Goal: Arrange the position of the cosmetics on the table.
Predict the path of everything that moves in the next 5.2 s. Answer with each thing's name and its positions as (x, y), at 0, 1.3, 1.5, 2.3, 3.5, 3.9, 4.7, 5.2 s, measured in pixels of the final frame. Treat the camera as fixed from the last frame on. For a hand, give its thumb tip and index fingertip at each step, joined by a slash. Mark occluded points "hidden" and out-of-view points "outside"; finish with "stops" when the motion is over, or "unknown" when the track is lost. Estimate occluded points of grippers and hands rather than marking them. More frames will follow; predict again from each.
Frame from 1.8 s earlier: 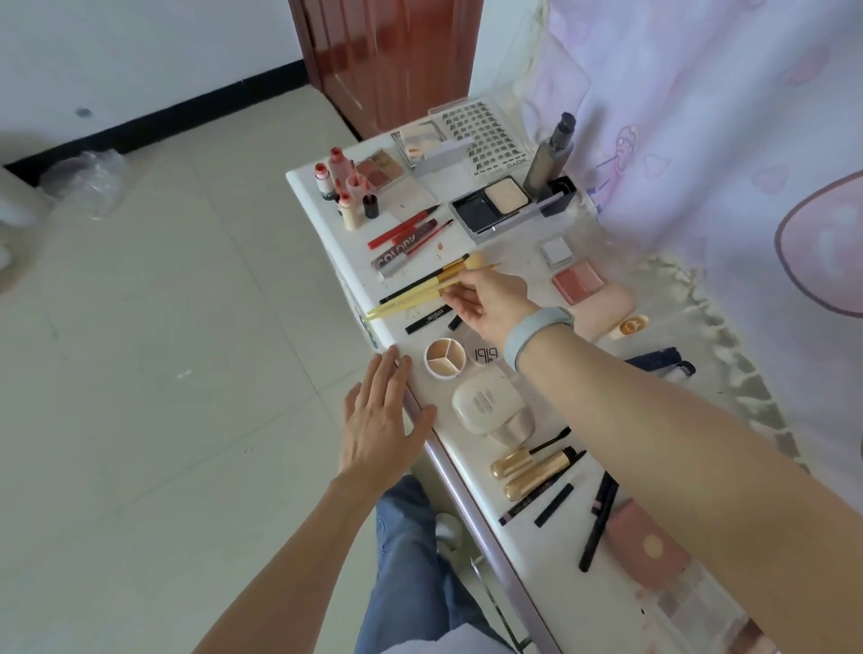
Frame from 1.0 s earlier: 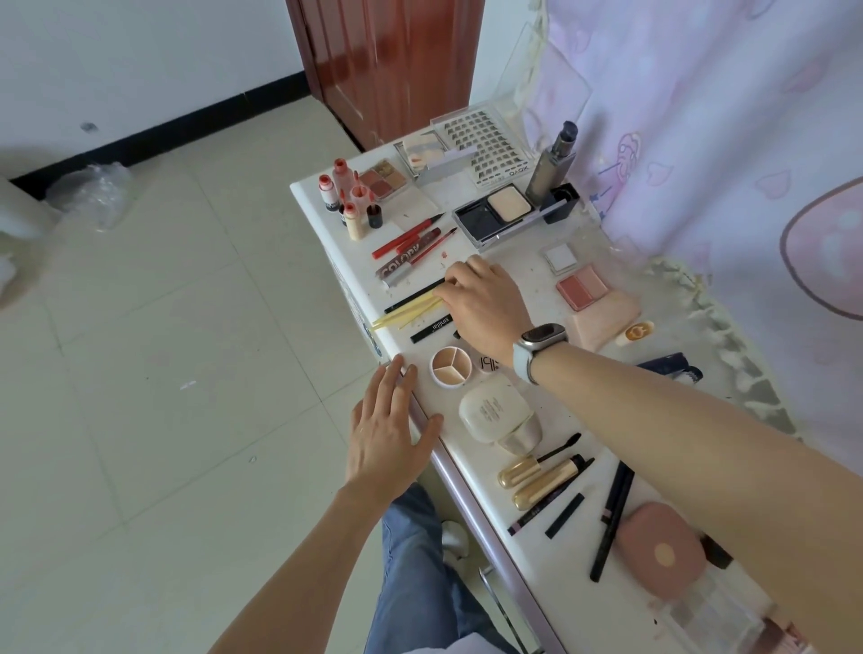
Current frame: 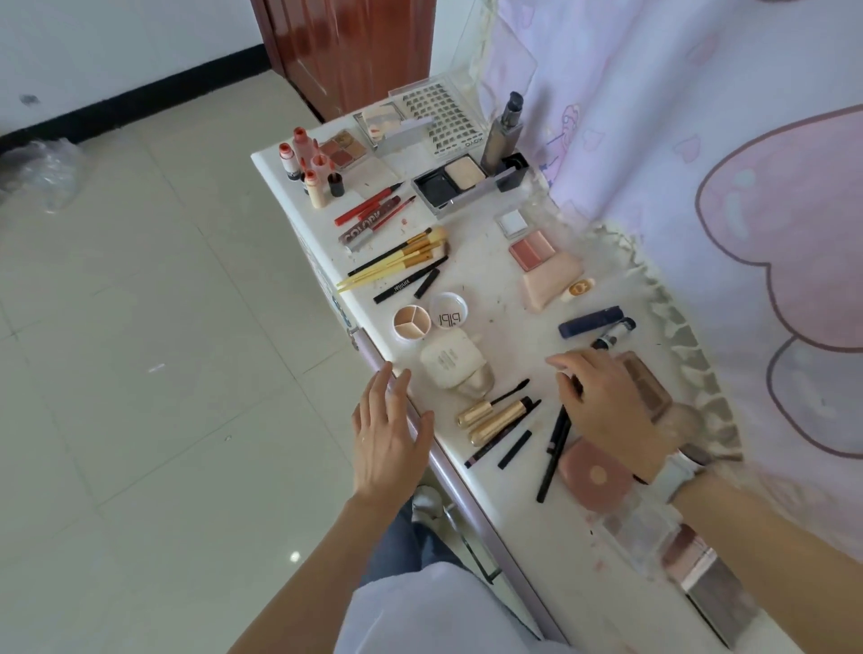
black eyeliner pen: (561, 423) (534, 473) (541, 517) (551, 574) (535, 568) (531, 552) (508, 478) (514, 447)
black eyeliner cap: hidden (598, 467) (591, 500) (604, 563) (582, 555) (575, 550) (597, 481) (542, 466)
left hand: (427, 408)/(406, 369) (487, 482)/(492, 454) (520, 517)/(531, 517) (527, 564)/(530, 566) (549, 547)/(505, 587) (522, 542)/(531, 542) (492, 481)/(494, 461) (501, 461)/(496, 456)
right hand: (559, 368)/(548, 361) (552, 463)/(557, 463) (547, 499)/(547, 498) (575, 534)/(566, 555) (566, 525)/(555, 541) (564, 522)/(542, 522) (602, 479)/(593, 475) (550, 453)/(546, 446)

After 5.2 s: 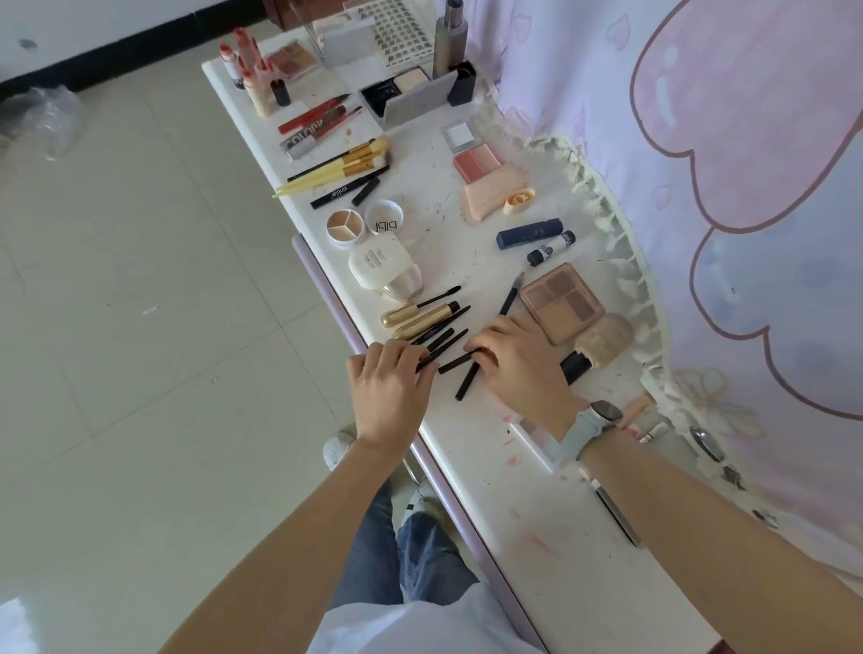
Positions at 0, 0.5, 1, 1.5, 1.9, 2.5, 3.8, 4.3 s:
black eyeliner cap: (457, 361) (443, 350) stops
long black eyebrow pencil: (496, 324) (489, 342) (490, 330) (491, 328) (452, 378) (436, 371) (442, 357) (442, 357)
left hand: (426, 363)/(420, 357) (407, 357)/(411, 360) (421, 355)/(419, 345) (453, 359)/(451, 356) (419, 384)/(421, 388) (403, 399)/(409, 386) (439, 421)/(446, 403) (456, 427)/(454, 408)
right hand: (474, 356)/(469, 349) (523, 308)/(499, 299) (539, 280)/(519, 287) (536, 302)/(507, 310) (490, 353)/(481, 369) (545, 319)/(515, 285) (489, 400)/(498, 350) (498, 387)/(506, 367)

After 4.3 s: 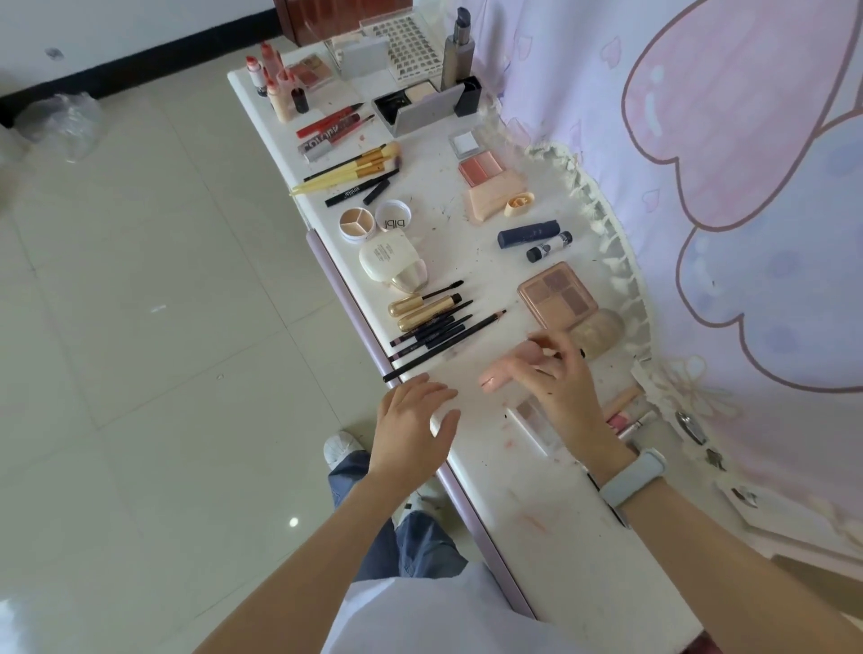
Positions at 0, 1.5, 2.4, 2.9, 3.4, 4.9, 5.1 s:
pink cushion compact: (514, 367) (456, 406) (464, 386) (459, 384) (460, 381) (487, 383) (487, 383)
brown contour palette: (558, 298) (558, 298) (558, 298) (554, 293) (548, 288) (559, 270) (566, 274)
left hand: (457, 410)/(455, 394) (452, 372)/(475, 391) (458, 406)/(447, 360) (454, 432)/(463, 393) (463, 414)/(469, 376) (528, 267)/(525, 274) (537, 271)/(531, 278)
right hand: (497, 370)/(505, 353) (469, 414)/(455, 385) (516, 340)/(511, 331) (542, 308)/(544, 293) (527, 309)/(560, 266) (622, 224)/(611, 229) (616, 232)/(612, 238)

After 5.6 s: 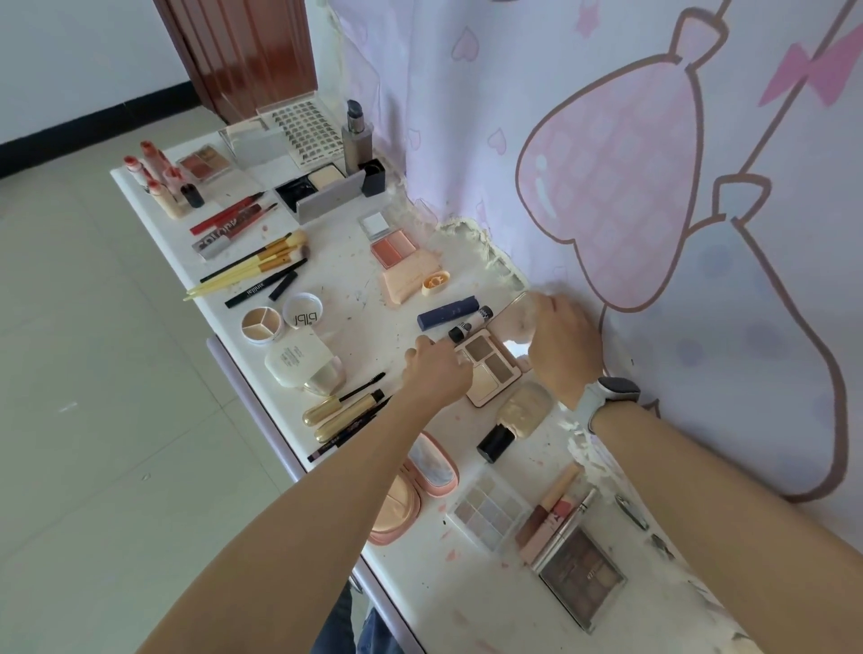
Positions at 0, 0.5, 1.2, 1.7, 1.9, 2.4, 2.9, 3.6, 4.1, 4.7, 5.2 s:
beige foundation bottle: (526, 409) (526, 409) (517, 409) (443, 465) (438, 477) (405, 465) (404, 445) (400, 443) (396, 447) (403, 434) (392, 432)
black foundation cap with wand: (495, 442) (495, 442) (528, 392) (499, 441) (496, 444) (458, 444) (462, 421) (471, 411) (471, 406) (472, 405) (533, 349)
left hand: (460, 359)/(450, 354) (424, 387)/(428, 367) (417, 432)/(421, 402) (460, 485)/(436, 428) (453, 507)/(431, 440) (428, 478)/(414, 423) (423, 449)/(408, 401) (422, 444)/(406, 397) (419, 448)/(405, 400) (420, 449)/(408, 407) (409, 448)/(395, 412)
right hand: (550, 327)/(534, 305) (529, 430)/(507, 391) (512, 404)/(529, 388) (492, 391)/(503, 406) (480, 421)/(480, 418) (473, 411)/(431, 372) (451, 378)/(465, 371) (486, 391)/(447, 377) (500, 377)/(443, 380) (496, 374)/(443, 384) (554, 329)/(524, 315)

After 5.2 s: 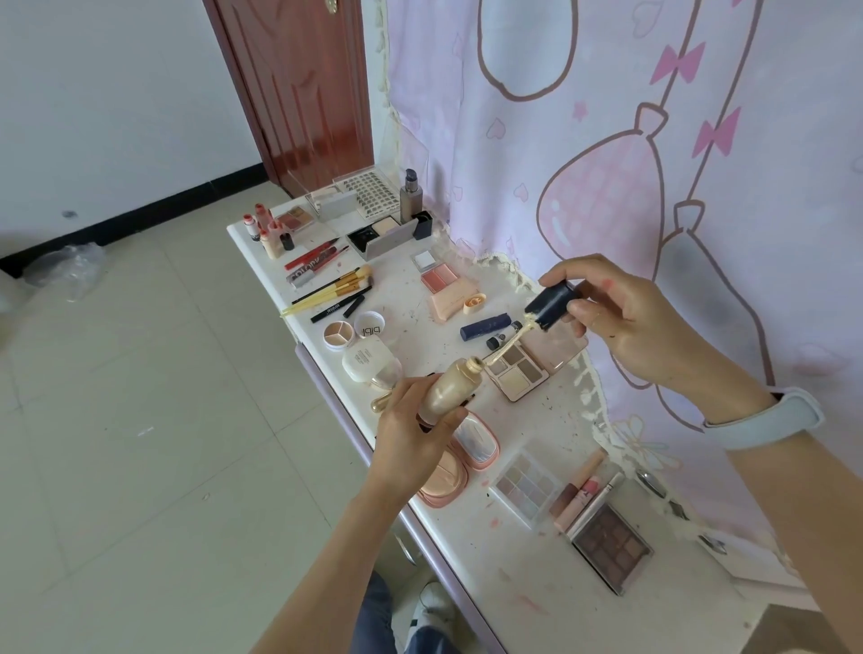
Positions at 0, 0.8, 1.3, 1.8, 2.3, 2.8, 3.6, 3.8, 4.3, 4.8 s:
beige foundation bottle: (452, 390) (489, 337) (550, 371) (563, 388) (552, 400) (550, 398) stops
black foundation cap with wand: (550, 305) (559, 393) (566, 424) (568, 432) (568, 440) (565, 428) (564, 416) stops
clear pastel eyeshadow palette: (527, 488) (527, 488) (527, 488) (527, 488) (527, 488) (527, 488) (527, 488) (522, 493) (541, 584) (530, 610)
left hand: (463, 406)/(452, 379) (503, 353)/(494, 349) (556, 390)/(548, 374) (564, 411)/(560, 383) (550, 421)/(560, 389) (538, 411)/(567, 388) (511, 384)/(525, 357) (488, 405)/(497, 384) (528, 544)/(550, 552) (537, 587)/(515, 552)
right hand: (565, 301)/(543, 283) (549, 407)/(555, 385) (553, 426)/(571, 419) (559, 430)/(569, 431) (557, 436)/(570, 439) (554, 426)/(566, 427) (507, 501)/(530, 465) (503, 525)/(528, 476) (523, 616)/(552, 523) (538, 614)/(522, 582)

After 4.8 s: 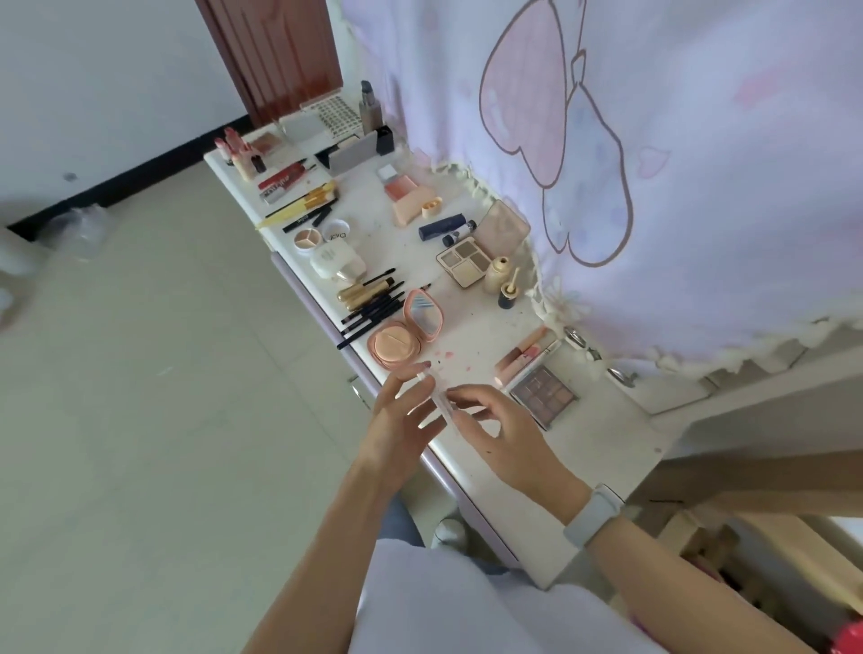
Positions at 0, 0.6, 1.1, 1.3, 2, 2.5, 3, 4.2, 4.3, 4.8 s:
clear pastel eyeshadow palette: (440, 402) (455, 401) (436, 401) (431, 391) stops
peach and brown lip gloss tube: (520, 351) (520, 351) (520, 351) (520, 351) (517, 354) (515, 356) (506, 336) (436, 374) (436, 390) (468, 423)
left hand: (446, 386)/(436, 372) (455, 389)/(451, 376) (418, 394)/(429, 388) (417, 394)/(416, 399) (422, 414)/(402, 383) (426, 422)/(402, 385) (425, 388)/(416, 368) (372, 363)/(378, 404) (377, 367)/(389, 412) (428, 397)/(427, 433)
right hand: (450, 409)/(442, 393) (456, 400)/(454, 394) (486, 373)/(476, 372) (477, 358)/(480, 368) (524, 363)/(505, 358) (543, 360)/(530, 363) (519, 324)/(520, 302) (466, 368)/(454, 364) (457, 380)/(446, 374) (490, 421)/(481, 421)

